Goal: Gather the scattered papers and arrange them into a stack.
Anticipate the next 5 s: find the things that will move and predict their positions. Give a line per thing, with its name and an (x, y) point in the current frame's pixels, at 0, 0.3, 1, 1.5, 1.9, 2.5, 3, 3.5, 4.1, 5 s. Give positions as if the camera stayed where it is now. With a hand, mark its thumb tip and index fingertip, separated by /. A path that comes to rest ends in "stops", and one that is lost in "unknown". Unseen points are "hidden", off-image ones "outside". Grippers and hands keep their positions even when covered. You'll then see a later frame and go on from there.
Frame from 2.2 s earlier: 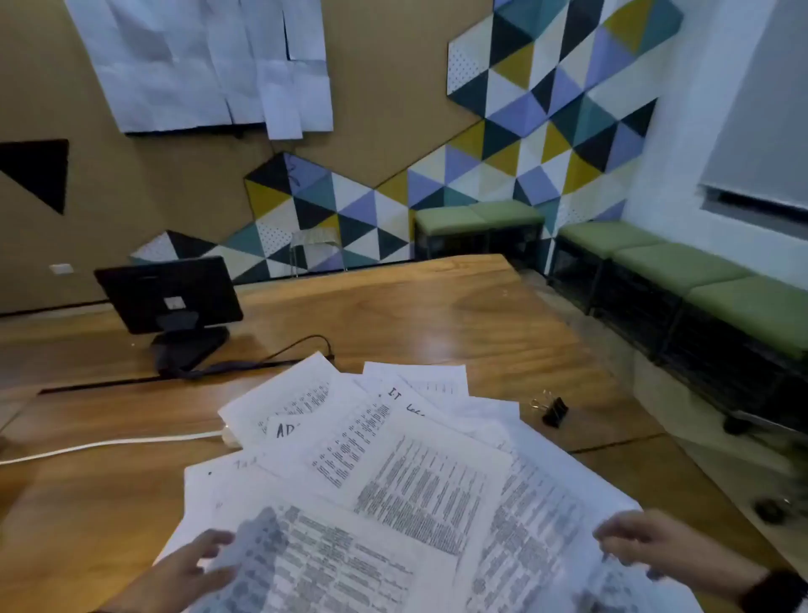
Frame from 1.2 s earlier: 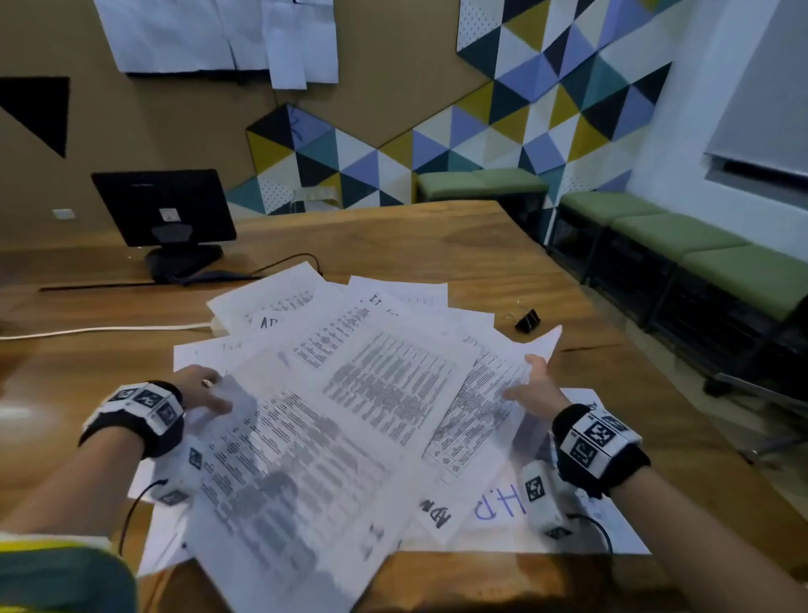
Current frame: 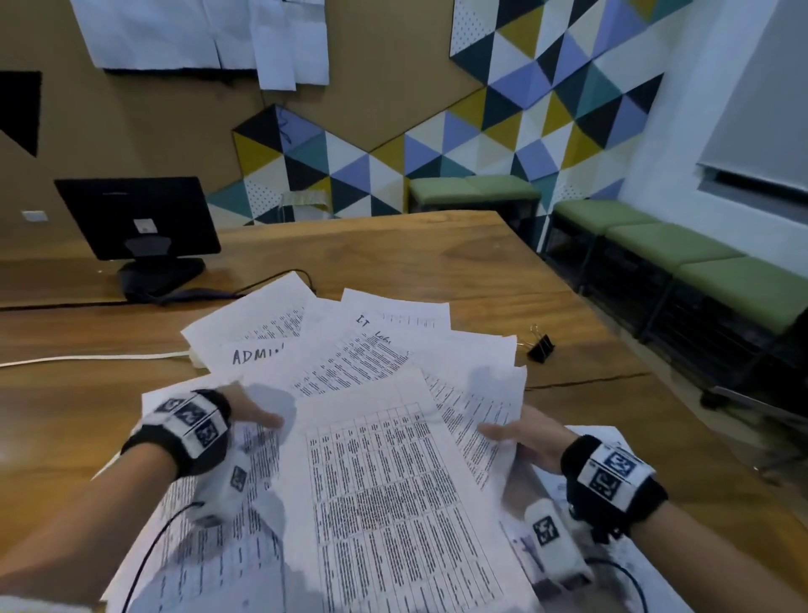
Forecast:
stack of printed papers: (379, 474) (383, 471) (355, 496) (366, 496) (392, 486) (341, 498) (357, 443) (360, 479) (347, 488) (343, 481)
left hand: (293, 429)/(246, 401) (322, 413)/(288, 354) (305, 427)/(304, 360) (315, 392)/(292, 346) (214, 421)/(171, 406) (297, 423)/(277, 411) (276, 412)/(283, 399) (309, 418)/(311, 407) (269, 405)/(265, 407) (285, 405)/(288, 394)
right hand: (477, 433)/(468, 414) (423, 419)/(432, 396) (484, 403)/(479, 414) (413, 379)/(433, 387) (468, 421)/(475, 406) (423, 371)/(428, 381) (472, 451)/(481, 460) (479, 381)/(471, 391) (482, 420)/(485, 420) (446, 353)/(414, 377)

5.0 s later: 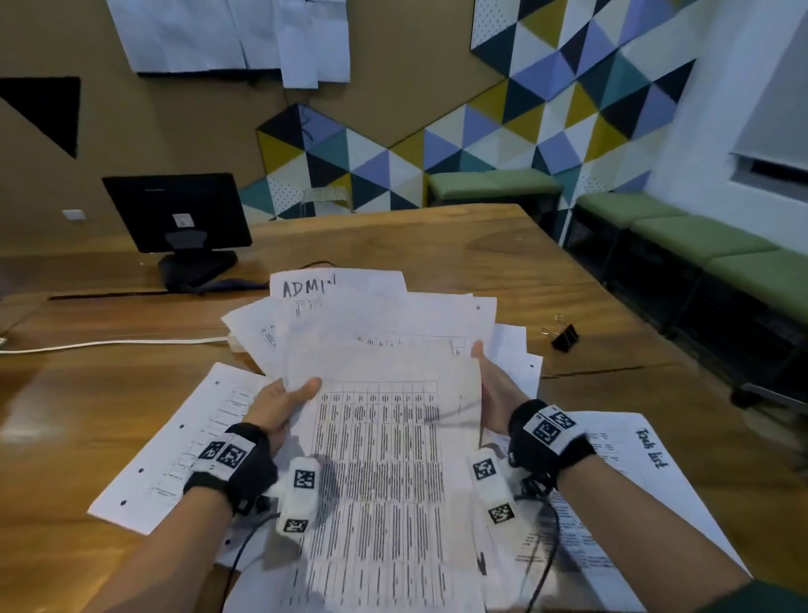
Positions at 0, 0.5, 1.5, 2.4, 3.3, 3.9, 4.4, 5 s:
stack of printed papers: (379, 455) (387, 450) (455, 438) (432, 418) (438, 415) (423, 416) (421, 443) (391, 408)
left hand: (321, 385)/(323, 376) (317, 393)/(308, 392) (277, 353)/(231, 338) (294, 372)/(276, 369) (364, 368)/(367, 370) (367, 391)/(362, 389) (372, 408)/(358, 407) (334, 391)/(327, 387)
right hand: (474, 339)/(441, 362) (428, 402)/(445, 391) (526, 405)/(533, 405) (498, 378)/(511, 376) (493, 380)/(505, 381) (498, 416)/(508, 394) (538, 469)/(572, 411) (603, 494)/(580, 471)

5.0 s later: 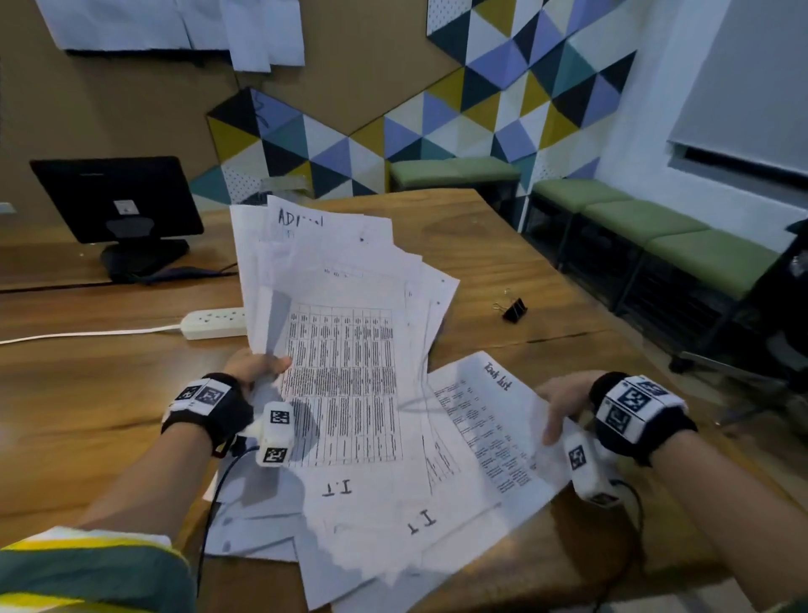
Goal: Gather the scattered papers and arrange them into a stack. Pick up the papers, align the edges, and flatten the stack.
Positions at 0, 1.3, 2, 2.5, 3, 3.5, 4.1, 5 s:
stack of printed papers: (351, 386) (419, 207) (444, 221) (469, 260) (478, 263) (465, 290) (457, 245) (472, 272)
left hand: (292, 371)/(285, 369) (352, 223)/(346, 187) (340, 164)/(329, 137) (397, 234)/(306, 153) (428, 161)/(375, 110) (376, 138)/(375, 148) (380, 196)/(336, 163) (363, 205)/(350, 166)
right hand: (544, 445)/(526, 428) (471, 232)/(488, 209) (520, 195)/(541, 182) (547, 233)/(549, 206) (525, 214)/(553, 201) (533, 245)/(518, 225) (544, 207)/(552, 188) (548, 239)/(531, 222)

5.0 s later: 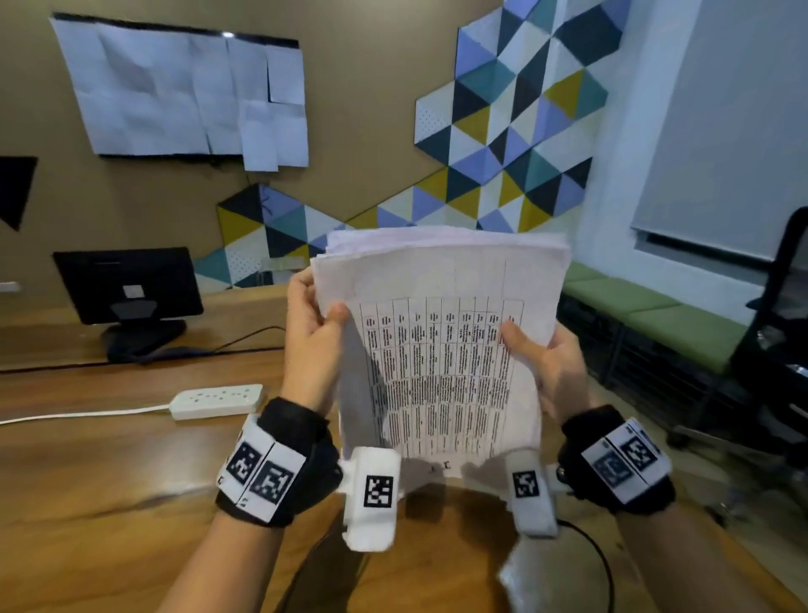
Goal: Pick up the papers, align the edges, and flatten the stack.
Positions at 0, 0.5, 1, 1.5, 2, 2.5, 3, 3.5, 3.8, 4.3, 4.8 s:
stack of printed papers: (439, 356) (472, 368) (466, 363) (462, 412) (455, 419) (469, 414) (467, 444) (473, 439) (480, 442) (478, 438) (430, 341)
left hand: (346, 300)/(335, 270) (423, 335)/(438, 309) (343, 333)/(344, 318) (371, 358)/(362, 355) (355, 347)/(350, 357) (392, 374)/(387, 364) (389, 414)/(369, 384) (355, 367)/(359, 393) (358, 382)/(375, 394) (331, 367)/(340, 411) (339, 353)/(292, 336)
right hand: (500, 328)/(491, 311) (493, 302)/(495, 258) (575, 356)/(575, 355) (573, 379)/(573, 381) (589, 349)/(585, 376) (574, 373)/(600, 375) (613, 371)/(617, 391) (574, 386)/(600, 367) (606, 391)/(609, 384) (551, 396)/(543, 371) (516, 347)/(509, 351)

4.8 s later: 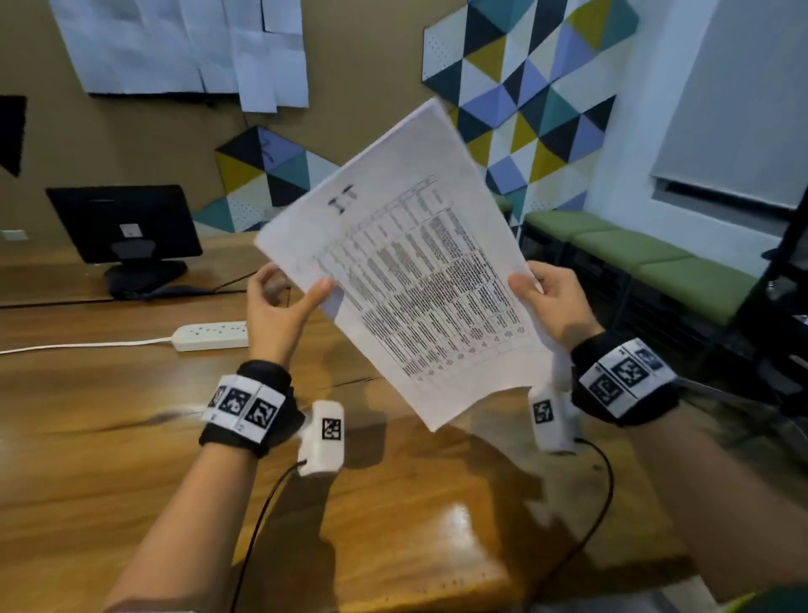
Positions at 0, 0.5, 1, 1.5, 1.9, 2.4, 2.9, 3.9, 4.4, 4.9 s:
stack of printed papers: (417, 268) (416, 294) (410, 299) (410, 306) (407, 309) (402, 309) (403, 302) stops
left hand: (324, 278)/(279, 263) (350, 201)/(349, 188) (314, 186)/(338, 202) (289, 147)/(337, 164) (298, 172)/(335, 206) (296, 188)/(321, 197) (337, 203)/(334, 199) (362, 235)/(348, 214) (366, 252)/(354, 231) (360, 249)/(357, 239)
right hand: (504, 275)/(496, 279) (489, 245)/(480, 240) (493, 203)/(488, 210) (509, 204)/(496, 205) (504, 200)/(491, 202) (499, 198)/(486, 200) (469, 200)/(471, 206) (466, 235)/(463, 225) (448, 278)/(449, 252) (532, 244)/(490, 268)

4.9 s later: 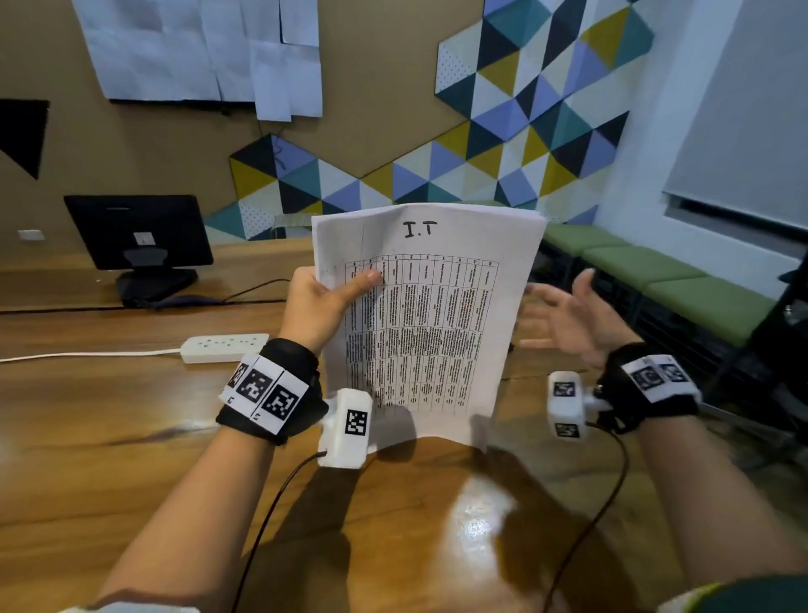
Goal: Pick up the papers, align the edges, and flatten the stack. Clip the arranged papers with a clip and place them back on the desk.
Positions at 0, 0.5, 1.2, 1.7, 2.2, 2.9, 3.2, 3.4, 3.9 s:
stack of printed papers: (423, 326) (420, 310) (421, 310) (420, 318) (415, 328) (418, 327) (420, 327) (421, 331) (417, 334)
black binder clip: hidden (508, 347) (506, 373) (515, 407) (438, 279) (420, 199) (415, 199) (422, 218) (428, 223)
left hand: (377, 274)/(374, 265) (379, 263)/(377, 248) (377, 262)/(377, 245) (378, 262)/(378, 250) (378, 263)/(374, 250) (380, 270)/(379, 257) stops
right hand: (554, 275)/(507, 293) (517, 351)/(503, 326) (491, 350)/(488, 359) (511, 382)/(517, 386) (453, 267)/(447, 268) (451, 208)/(432, 169) (441, 182)/(425, 172) (428, 185)/(416, 176) (406, 238)/(408, 160)

